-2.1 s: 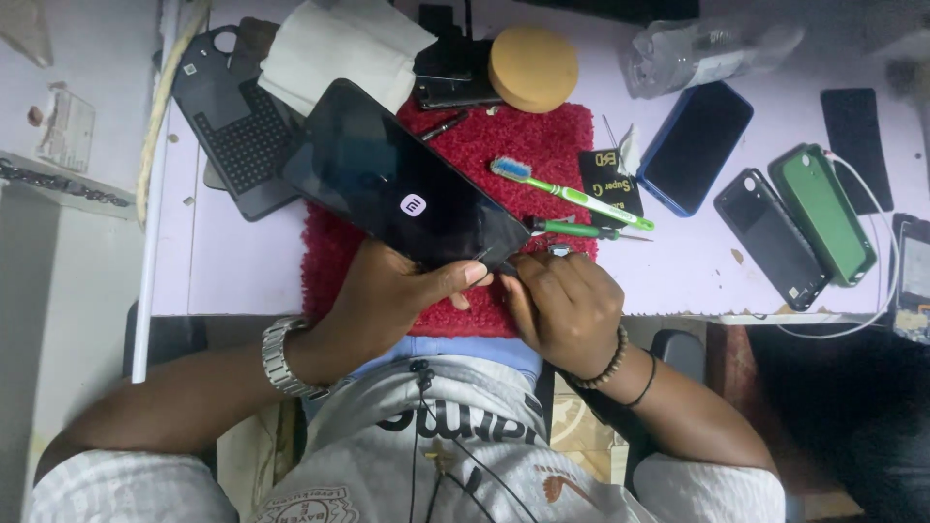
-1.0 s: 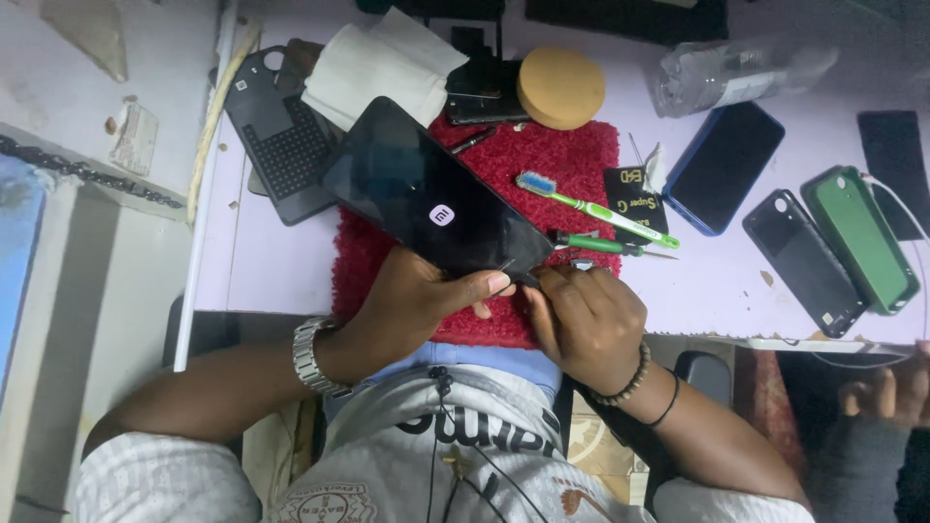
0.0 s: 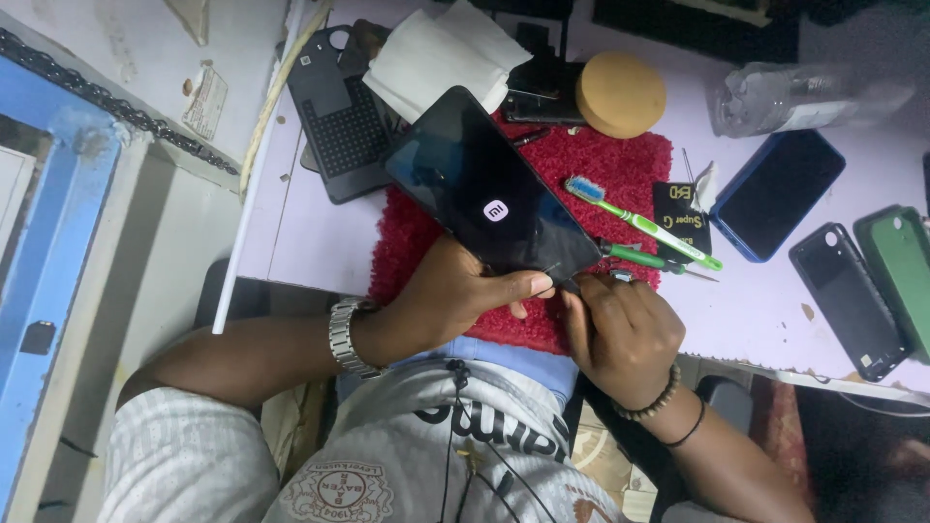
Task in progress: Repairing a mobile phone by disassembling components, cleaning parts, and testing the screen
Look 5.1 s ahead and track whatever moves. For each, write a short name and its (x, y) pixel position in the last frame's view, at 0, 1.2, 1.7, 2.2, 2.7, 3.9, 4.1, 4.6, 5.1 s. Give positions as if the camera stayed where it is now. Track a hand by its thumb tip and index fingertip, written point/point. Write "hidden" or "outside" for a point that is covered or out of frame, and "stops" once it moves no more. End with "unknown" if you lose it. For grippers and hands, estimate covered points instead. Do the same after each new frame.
Xiaomi phone with exposed battery: (490, 189) (487, 193) (488, 193) (489, 192) (490, 193) (483, 203) (483, 205) (478, 233) (451, 352)
left hand: (552, 287)/(543, 286) (550, 285)/(543, 284) (553, 286)/(543, 286) (551, 289)/(540, 292) (549, 288)/(543, 284) (542, 293)/(541, 280) (540, 295)/(541, 280) (547, 316)/(550, 286) (502, 311)/(539, 281)
right hand: (565, 294)/(576, 283) (566, 296)/(576, 282) (566, 294)/(575, 283) (567, 293)/(575, 282) (567, 295)/(576, 284) (559, 300)/(581, 283) (557, 304)/(578, 287) (574, 324)/(601, 293) (554, 374)/(555, 372)

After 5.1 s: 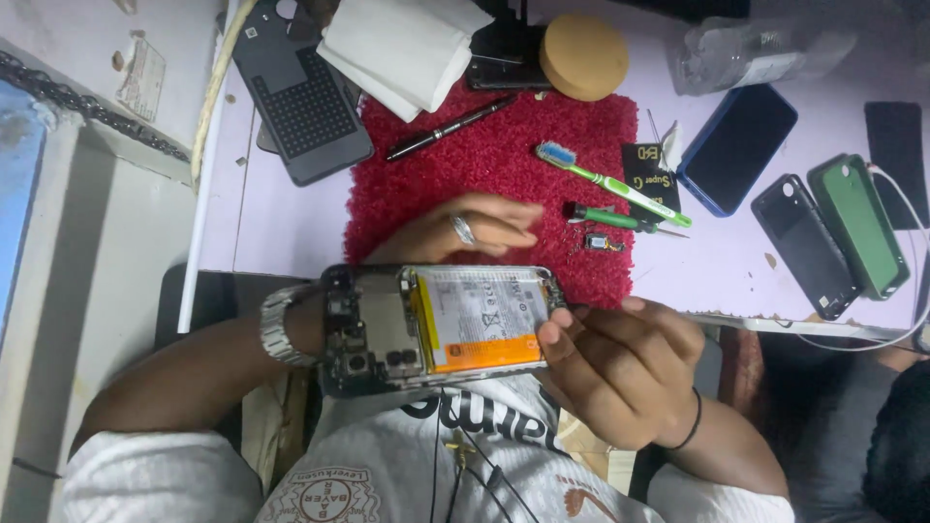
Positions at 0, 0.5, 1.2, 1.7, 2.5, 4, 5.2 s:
Xiaomi phone with exposed battery: (440, 325) (449, 256) (447, 257) (443, 257) (450, 255) (436, 249) (443, 247)
black charging cable: hidden hidden (552, 275) (545, 274) (575, 282) stops
small black speaker module: (602, 243) (602, 243) (602, 243) (602, 243) (599, 240) (593, 240) (538, 289)
left hand: (486, 282)/(521, 248) (380, 168)/(400, 165) (410, 299)/(446, 237) (413, 294)/(440, 241) (413, 310)/(442, 244) (587, 222)/(562, 242) (515, 324)/(511, 282)
right hand: (545, 338)/(546, 335) (509, 286)/(506, 288) (567, 304)/(570, 268) (548, 289)/(552, 277) (609, 252)/(618, 230) (609, 250)/(622, 186) (552, 305)/(558, 281)

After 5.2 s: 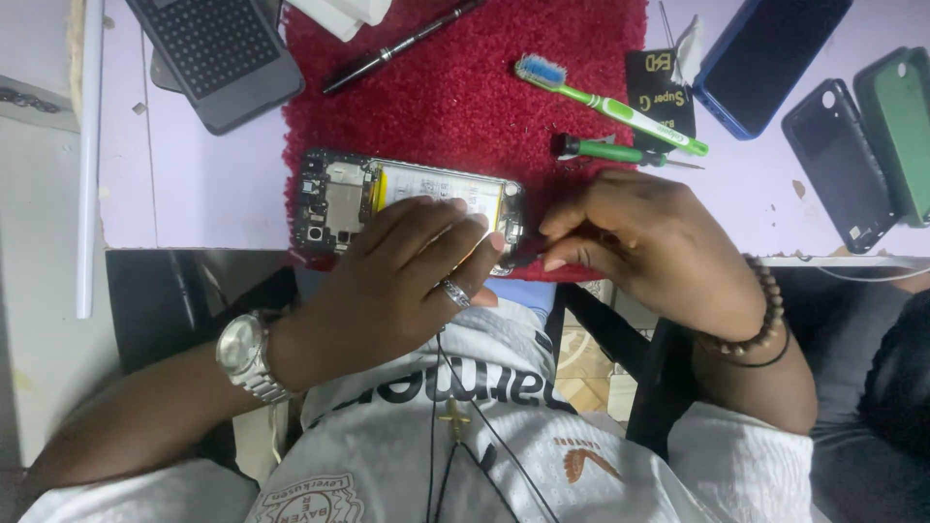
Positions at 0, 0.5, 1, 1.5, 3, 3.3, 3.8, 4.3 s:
black charging cable: (571, 243) (571, 243) (552, 238) (535, 234) hidden hidden (543, 233) hidden
small black speaker module: (527, 250) (504, 243) (505, 255) hidden hidden hidden hidden hidden
left hand: (503, 292)/(494, 245) (489, 272)/(492, 261) (488, 271)/(492, 261) (489, 292)/(504, 254) (495, 298)/(494, 248) (487, 290)/(495, 254) (491, 264)/(497, 254) (496, 277)/(505, 252)
right hand: (545, 268)/(551, 240) (503, 230)/(502, 206) (495, 229)/(525, 221) (546, 277)/(526, 252) (524, 257)/(519, 229) (526, 243)/(512, 231) (598, 232)/(550, 215) (553, 254)/(523, 228)

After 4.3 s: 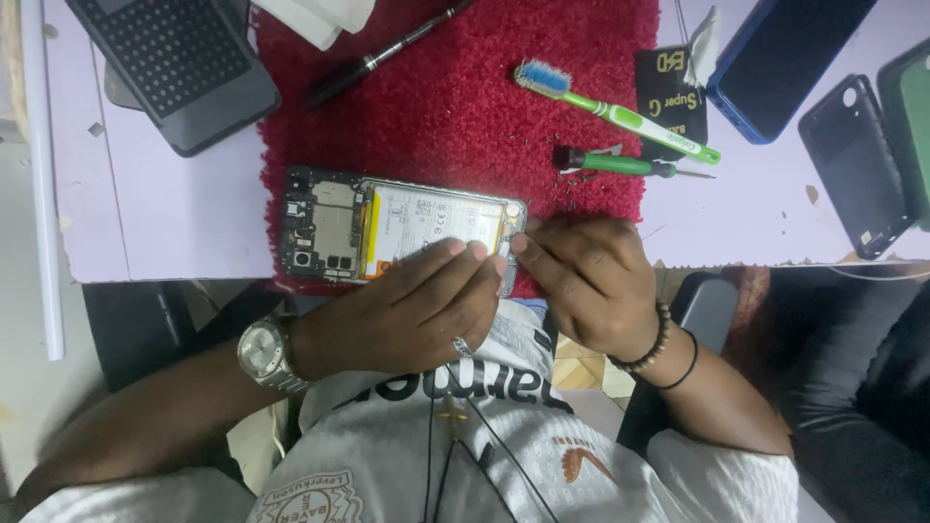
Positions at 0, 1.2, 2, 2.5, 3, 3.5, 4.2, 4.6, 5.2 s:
Xiaomi phone with exposed battery: (403, 232) (404, 232) (403, 235) (405, 236) (403, 233) (406, 229) (378, 231) (378, 231) (389, 226)
black charging cable: hidden (538, 257) (540, 258) (768, 180) (692, 238) (654, 268) (588, 288) hidden hidden
left hand: (491, 302)/(500, 275) (496, 275)/(494, 284) (489, 291)/(492, 288) (484, 290)/(493, 288) (486, 295)/(495, 284) (486, 314)/(503, 303) (622, 519)/(662, 489) (602, 520)/(628, 510) (502, 342)/(488, 315)
right hand: (551, 276)/(520, 247) (530, 275)/(534, 241) (526, 261)/(531, 249) (756, 197)/(785, 186) (665, 326)/(656, 321) (751, 287)/(741, 273) (530, 329)/(515, 323) (369, 318)/(365, 320) (510, 356)/(510, 347)

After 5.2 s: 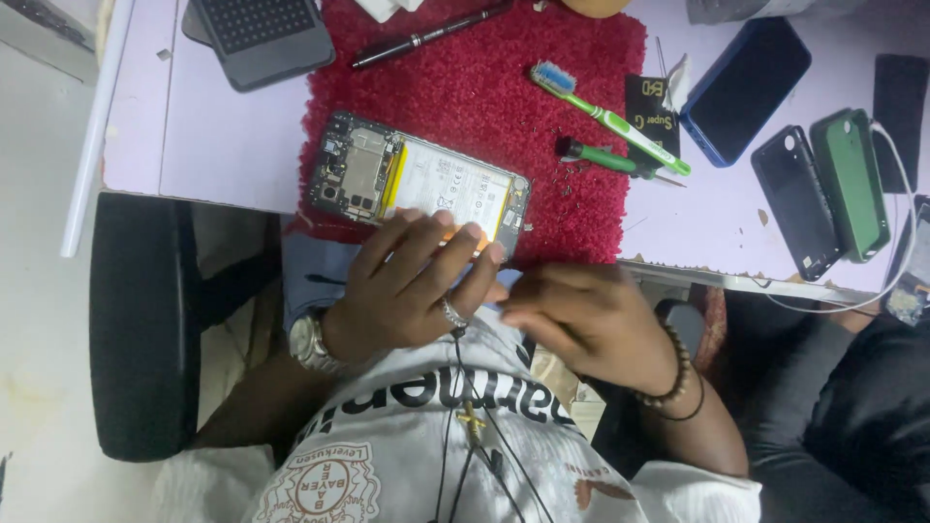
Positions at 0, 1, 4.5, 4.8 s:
Xiaomi phone with exposed battery: (418, 183) (415, 203) (394, 195) (401, 186)
left hand: (508, 295)/(500, 264) (489, 262)/(493, 272) (433, 209)/(381, 144) (390, 183)/(386, 118)
right hand: (510, 317)/(511, 310) (556, 240)/(539, 211) unknown

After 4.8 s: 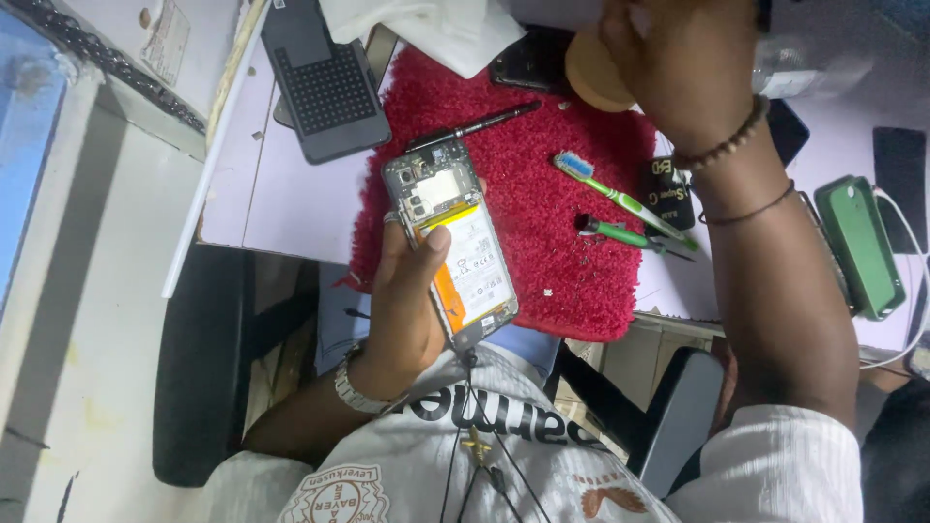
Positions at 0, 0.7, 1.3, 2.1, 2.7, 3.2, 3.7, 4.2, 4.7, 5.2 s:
blue-gray phone frame with camera lenses: hidden (600, 108) (601, 201) (498, 289) (385, 310) (400, 326) (430, 324) (460, 304) (463, 298) (420, 299)
left hand: (443, 238)/(438, 183) (391, 236)/(435, 178) (468, 237)/(370, 176) (386, 258)/(383, 196) (348, 262)/(360, 183) (351, 271)/(372, 194) (377, 235)/(385, 221) (375, 230)/(400, 210) (383, 230)/(393, 228) (354, 211)/(380, 218)

